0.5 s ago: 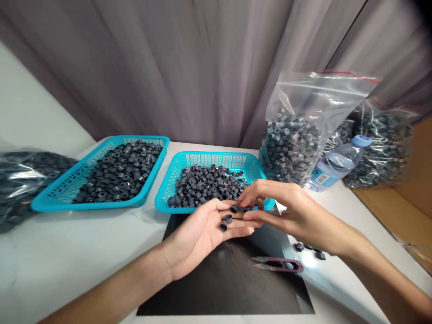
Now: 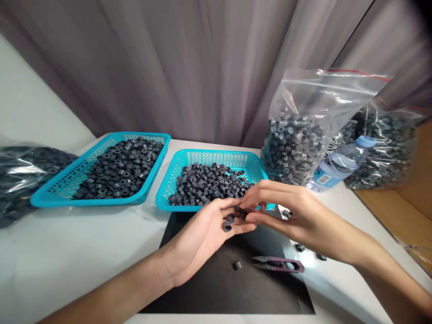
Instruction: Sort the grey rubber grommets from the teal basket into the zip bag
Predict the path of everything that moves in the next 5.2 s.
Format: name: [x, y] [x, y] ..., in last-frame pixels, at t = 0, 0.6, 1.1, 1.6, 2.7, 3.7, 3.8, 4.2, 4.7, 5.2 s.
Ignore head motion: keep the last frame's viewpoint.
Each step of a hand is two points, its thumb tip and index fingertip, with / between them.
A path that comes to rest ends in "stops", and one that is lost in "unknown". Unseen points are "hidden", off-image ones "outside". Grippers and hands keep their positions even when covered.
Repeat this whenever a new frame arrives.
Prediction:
handful of grey rubber grommets: [231, 219] [231, 222] [232, 216] [234, 222] [235, 229] [227, 224] [226, 228] [227, 233] stops
grey rubber grommet: [237, 265] [237, 265] [255, 241] [274, 216] [257, 221] hidden hidden hidden hidden hidden
left hand: [235, 201]/[252, 202] [233, 197]/[254, 205] [237, 212]/[257, 202] [241, 215]/[262, 211] [236, 226]/[263, 229] [235, 205]/[248, 216] [236, 208]/[245, 217] [237, 211]/[242, 224] [233, 214]/[242, 223] [233, 210]/[242, 222]
right hand: [251, 219]/[243, 216] [276, 268]/[275, 261] [248, 272]/[246, 248] [280, 226]/[277, 226] [263, 231]/[249, 223] [243, 221]/[237, 219] [239, 228]/[233, 230] [236, 229]/[241, 235] [236, 231]/[236, 237] [236, 232]/[239, 243]

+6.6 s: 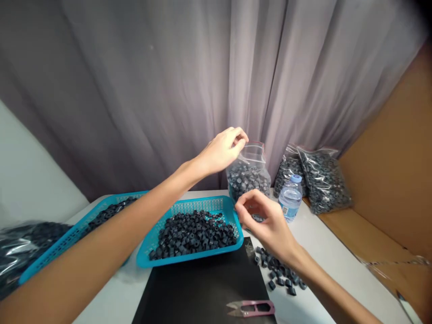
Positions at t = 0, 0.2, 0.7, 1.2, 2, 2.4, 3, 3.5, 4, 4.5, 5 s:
pink thread snips: [251, 309] [251, 309] [251, 309] [251, 305] [246, 281] [235, 284] [234, 288] [238, 281] [273, 244] [289, 229] [237, 295]
grey rubber grommet: hidden hidden [220, 273] [217, 273] [223, 280] [225, 283] [226, 288] [227, 289] [248, 274] [267, 243] hidden
left hand: [245, 144]/[250, 146] [221, 235]/[222, 216] [218, 280]/[222, 273] [214, 273]/[223, 267] [220, 282]/[227, 275] [223, 286]/[229, 278] [225, 290]/[230, 281] [224, 289]/[231, 281] [247, 280]/[252, 272] [270, 247]/[276, 241] [194, 236]/[195, 231]
right hand: [238, 207]/[239, 210] [224, 224]/[227, 225] [226, 271]/[227, 274] [253, 307]/[255, 307] [248, 291]/[238, 271] [247, 298]/[231, 271] [247, 300]/[231, 274] [251, 292]/[235, 269] [279, 254]/[269, 232] [292, 241]/[286, 226] [247, 303]/[238, 288]

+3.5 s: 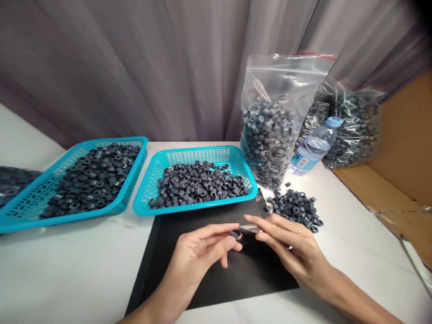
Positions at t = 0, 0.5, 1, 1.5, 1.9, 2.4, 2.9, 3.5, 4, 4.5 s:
pink thread snips: [254, 229] [308, 190] [323, 175] [246, 239] [253, 240] stops
grey rubber grommet: [236, 235] [260, 221] [280, 192] hidden hidden hidden hidden hidden hidden hidden
handful of grey rubber grommets: hidden hidden hidden hidden hidden [199, 184] [196, 174] [198, 171] [203, 171] [205, 167]
left hand: [234, 236]/[238, 228] [260, 227]/[263, 219] [284, 195]/[291, 189] [192, 184]/[192, 180] [206, 199]/[202, 179] [205, 202]/[203, 185] [203, 179]/[206, 174] [203, 176]/[204, 178] [199, 176]/[203, 172] [198, 162]/[205, 164]
right hand: [264, 237]/[249, 217] [306, 202]/[298, 177] [318, 189]/[314, 172] [253, 244]/[244, 231] [242, 213]/[235, 201] [199, 188]/[202, 182] [203, 170]/[205, 175] [199, 173]/[202, 175] [203, 162]/[208, 168] [206, 158]/[210, 165]

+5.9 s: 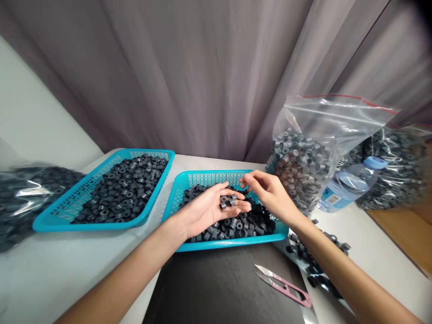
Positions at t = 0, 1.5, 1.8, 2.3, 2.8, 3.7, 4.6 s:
handful of grey rubber grommets: [228, 201] [239, 204] [249, 207] [256, 214] [259, 217] [254, 131] [313, 88]
left hand: [229, 183]/[243, 196] [244, 190]/[259, 196] [256, 201]/[269, 203] [264, 204]/[282, 212] [265, 207]/[288, 215] [274, 119]/[279, 129] [333, 88]/[326, 94]
right hand: [245, 176]/[241, 185] [244, 201]/[235, 197] [241, 202]/[237, 197] [244, 202]/[239, 196] [245, 199]/[240, 195] [231, 195]/[237, 193] [230, 194]/[236, 189]

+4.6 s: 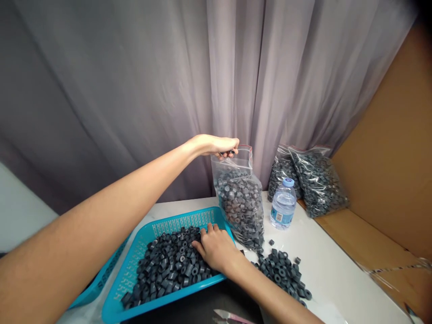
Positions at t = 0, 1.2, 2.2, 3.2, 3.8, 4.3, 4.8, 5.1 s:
pink thread snips: [238, 319] [238, 319] [247, 303] [235, 319] stops
grey rubber grommet: hidden hidden [201, 296] [218, 311] stops
left hand: [241, 150]/[236, 155] [213, 276]/[225, 280] [202, 300]/[204, 291] [219, 313]/[219, 306] [222, 316]/[219, 310] stops
right hand: [193, 242]/[203, 234] [197, 230]/[204, 225] [254, 303]/[247, 317] outside/[230, 304] outside/[233, 304] outside/[232, 305] outside/[234, 305] outside/[234, 300]

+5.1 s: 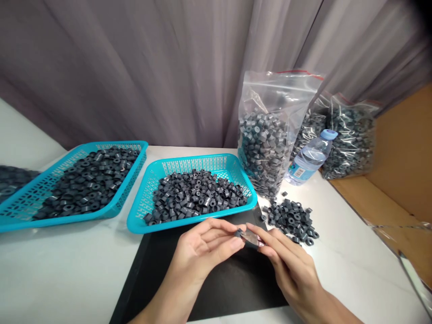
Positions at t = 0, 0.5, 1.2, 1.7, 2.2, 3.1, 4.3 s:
pink thread snips: [254, 239] [256, 241] [256, 242] [257, 242] [257, 242] [249, 232] [234, 244]
left hand: [240, 235]/[236, 232] [248, 242]/[241, 235] [249, 241]/[241, 235] [249, 243]/[241, 238] [248, 242]/[241, 235] [234, 235]/[241, 233] [180, 188]/[176, 179]
right hand: [265, 251]/[253, 226] [268, 253]/[256, 226] [267, 254]/[255, 228] [269, 253]/[256, 232] [266, 255]/[255, 228] [259, 241]/[246, 226] [242, 254]/[236, 235]

